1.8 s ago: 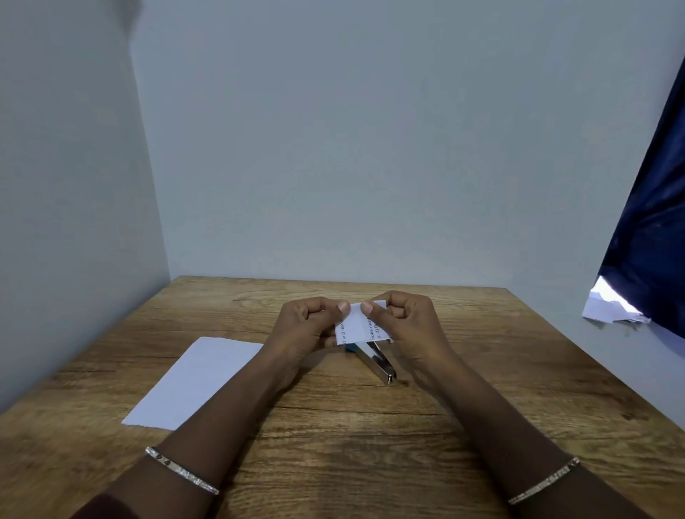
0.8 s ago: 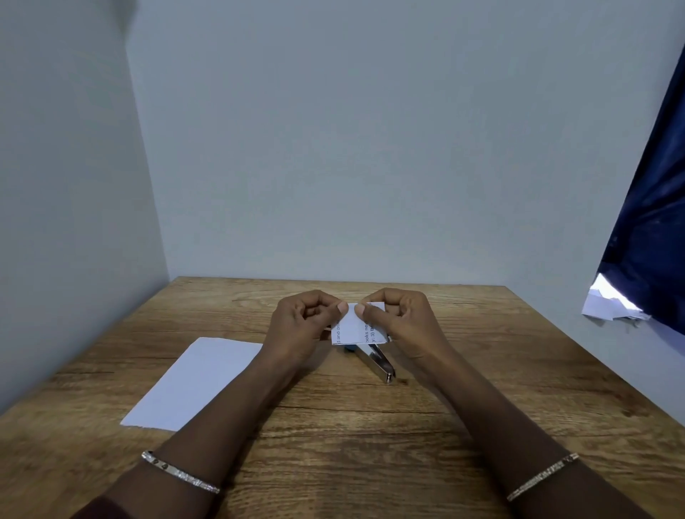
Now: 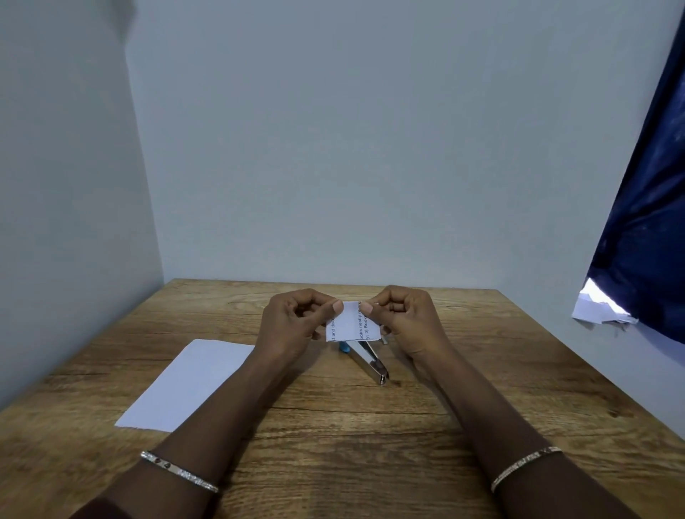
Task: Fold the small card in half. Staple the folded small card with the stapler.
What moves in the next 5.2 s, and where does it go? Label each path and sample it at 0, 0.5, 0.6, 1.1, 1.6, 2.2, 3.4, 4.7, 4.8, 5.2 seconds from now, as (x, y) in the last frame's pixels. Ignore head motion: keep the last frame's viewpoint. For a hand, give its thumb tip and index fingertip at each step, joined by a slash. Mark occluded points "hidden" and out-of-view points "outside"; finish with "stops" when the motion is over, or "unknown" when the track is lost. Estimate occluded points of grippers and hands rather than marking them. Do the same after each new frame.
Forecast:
small folded white card: (352, 322) (348, 306) (344, 305) (348, 297) (349, 302) (344, 300) (336, 294) (342, 296) stops
blue-tipped metal stapler: (365, 361) (365, 361) (365, 361) (365, 361) (365, 361) (365, 361) (365, 361) (358, 333) stops
left hand: (340, 302)/(339, 307) (320, 279)/(339, 322) (326, 286)/(337, 316) (337, 300)/(340, 313) (335, 307)/(333, 301) (339, 320)/(335, 293) (323, 300)/(318, 321) (329, 299)/(325, 312) stops
right hand: (359, 305)/(368, 313) (365, 298)/(365, 299) (359, 305)/(356, 303) (346, 308)/(347, 300) (351, 318)/(351, 295) (355, 315)/(363, 294) (341, 335)/(363, 327) (348, 323)/(342, 320) stops

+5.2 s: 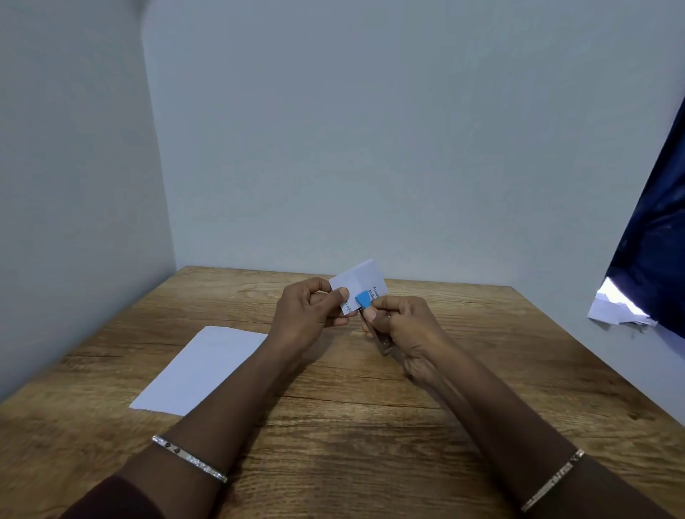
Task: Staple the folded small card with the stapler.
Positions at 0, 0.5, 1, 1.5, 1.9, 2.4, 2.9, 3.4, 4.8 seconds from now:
small folded white card: (358, 287) (349, 286) (351, 287) (354, 285) (340, 285) (350, 298) (351, 302) (344, 310) (339, 298)
blue-tipped metal stapler: (374, 324) (370, 321) (372, 322) (377, 317) (375, 312) (386, 306) (392, 301) (386, 305) (416, 298)
left hand: (345, 290)/(340, 304) (336, 288)/(332, 295) (338, 290)/(333, 294) (342, 289)/(335, 294) (327, 289)/(313, 272) (332, 297)/(349, 297) (346, 286)/(352, 287) (358, 294)/(356, 301) (328, 276)/(342, 287)
right hand: (361, 311)/(359, 311) (362, 308)/(354, 305) (364, 312)/(358, 307) (365, 307)/(362, 305) (369, 299)/(363, 301) (364, 309)/(363, 295) (363, 301)/(372, 308) (355, 305)/(360, 315) (399, 294)/(402, 297)

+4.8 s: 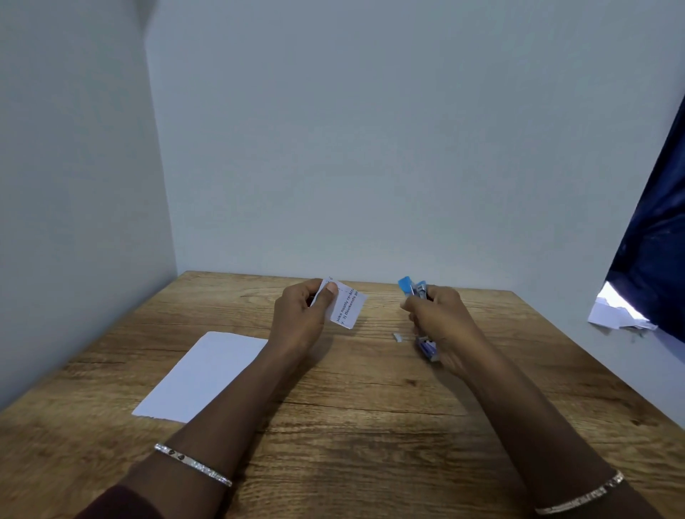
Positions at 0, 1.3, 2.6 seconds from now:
small folded white card: (340, 304) (340, 307) (328, 362)
blue-tipped metal stapler: (417, 304) (386, 356) hidden
left hand: (329, 282)/(343, 293) (332, 285)/(343, 292) (343, 339)/(337, 339)
right hand: (400, 300)/(403, 303) (355, 312)/(375, 280) (339, 351)/(341, 357)

